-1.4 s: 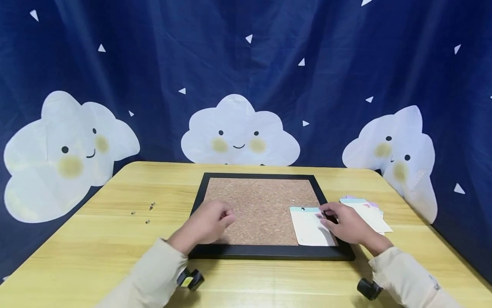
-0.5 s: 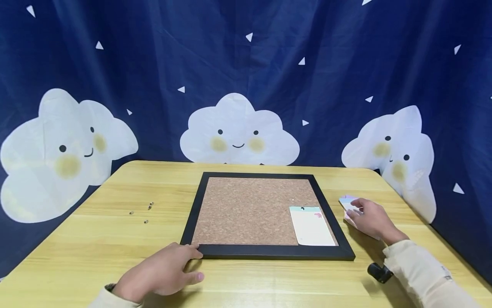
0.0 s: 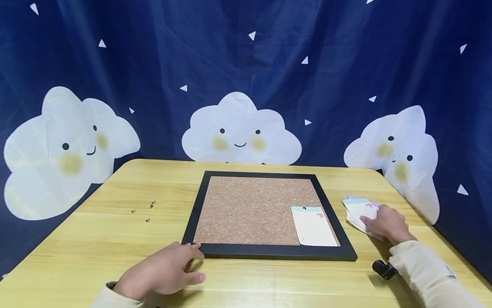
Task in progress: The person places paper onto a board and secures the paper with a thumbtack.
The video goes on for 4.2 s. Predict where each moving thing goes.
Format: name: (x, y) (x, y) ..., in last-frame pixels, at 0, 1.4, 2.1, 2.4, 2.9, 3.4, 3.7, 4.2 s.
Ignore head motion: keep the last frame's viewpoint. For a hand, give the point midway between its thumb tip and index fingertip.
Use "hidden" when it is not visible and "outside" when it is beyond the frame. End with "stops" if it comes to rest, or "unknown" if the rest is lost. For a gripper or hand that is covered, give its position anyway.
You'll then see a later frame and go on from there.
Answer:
white note paper with green top strip: (364, 213) (366, 210) (359, 201) (355, 201) (344, 201) (332, 204) (325, 204) (314, 209)
right hand: (372, 217) (380, 208) (372, 200) (367, 195) (351, 201) (339, 203) (332, 204) (322, 206)

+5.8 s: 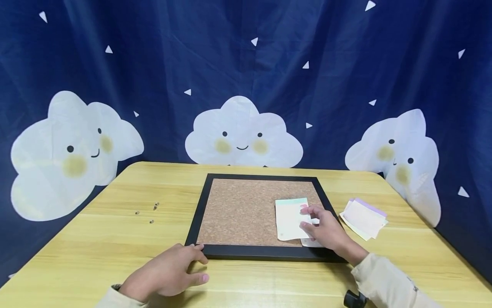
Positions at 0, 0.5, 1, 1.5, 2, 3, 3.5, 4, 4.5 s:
white note paper with green top strip: (293, 219) (287, 219) (280, 221) (276, 225) stops
right hand: (301, 220) (295, 219) (286, 222) (282, 225) (281, 229) (281, 229) (281, 234) (279, 234) (281, 237)

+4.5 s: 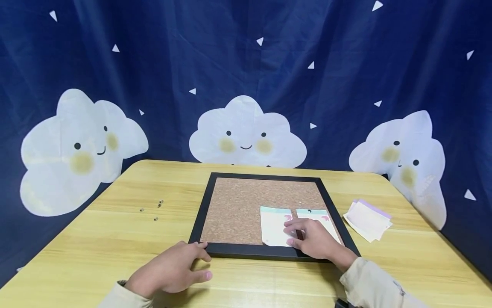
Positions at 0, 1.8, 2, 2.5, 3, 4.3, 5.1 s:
small metal thumbtack: (155, 219) hidden hidden hidden (157, 220) (189, 211) (220, 210)
left hand: (210, 272) (183, 223) (170, 221) (155, 224) (154, 225) (184, 212) (217, 213)

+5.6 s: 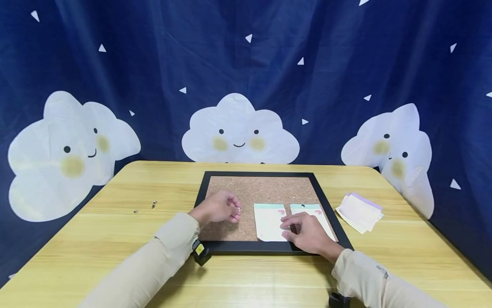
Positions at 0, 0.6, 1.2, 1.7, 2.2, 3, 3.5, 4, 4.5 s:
small metal thumbtack: (240, 209) (261, 207) (270, 206) stops
left hand: (238, 212) (259, 209) (271, 208) (271, 207) (268, 210) stops

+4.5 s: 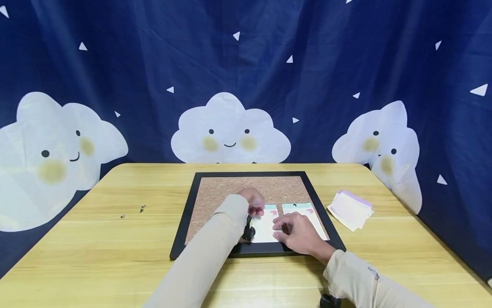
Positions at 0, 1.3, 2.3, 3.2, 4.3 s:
left hand: (260, 210) (259, 222) (203, 260) (199, 272) unknown
right hand: (272, 233) (273, 233) (322, 204) (358, 214) (357, 216)

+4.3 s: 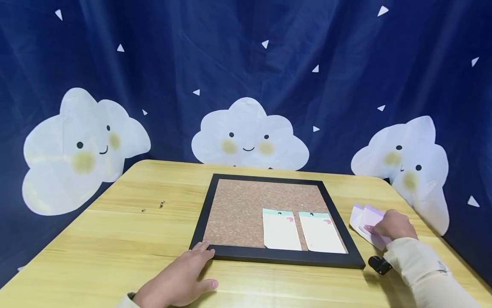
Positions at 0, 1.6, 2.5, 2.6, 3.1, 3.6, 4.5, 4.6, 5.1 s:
white note paper with purple top strip: (371, 222) hidden (379, 214) (379, 212) (355, 210) (350, 229) (328, 214) (320, 212) (308, 214)

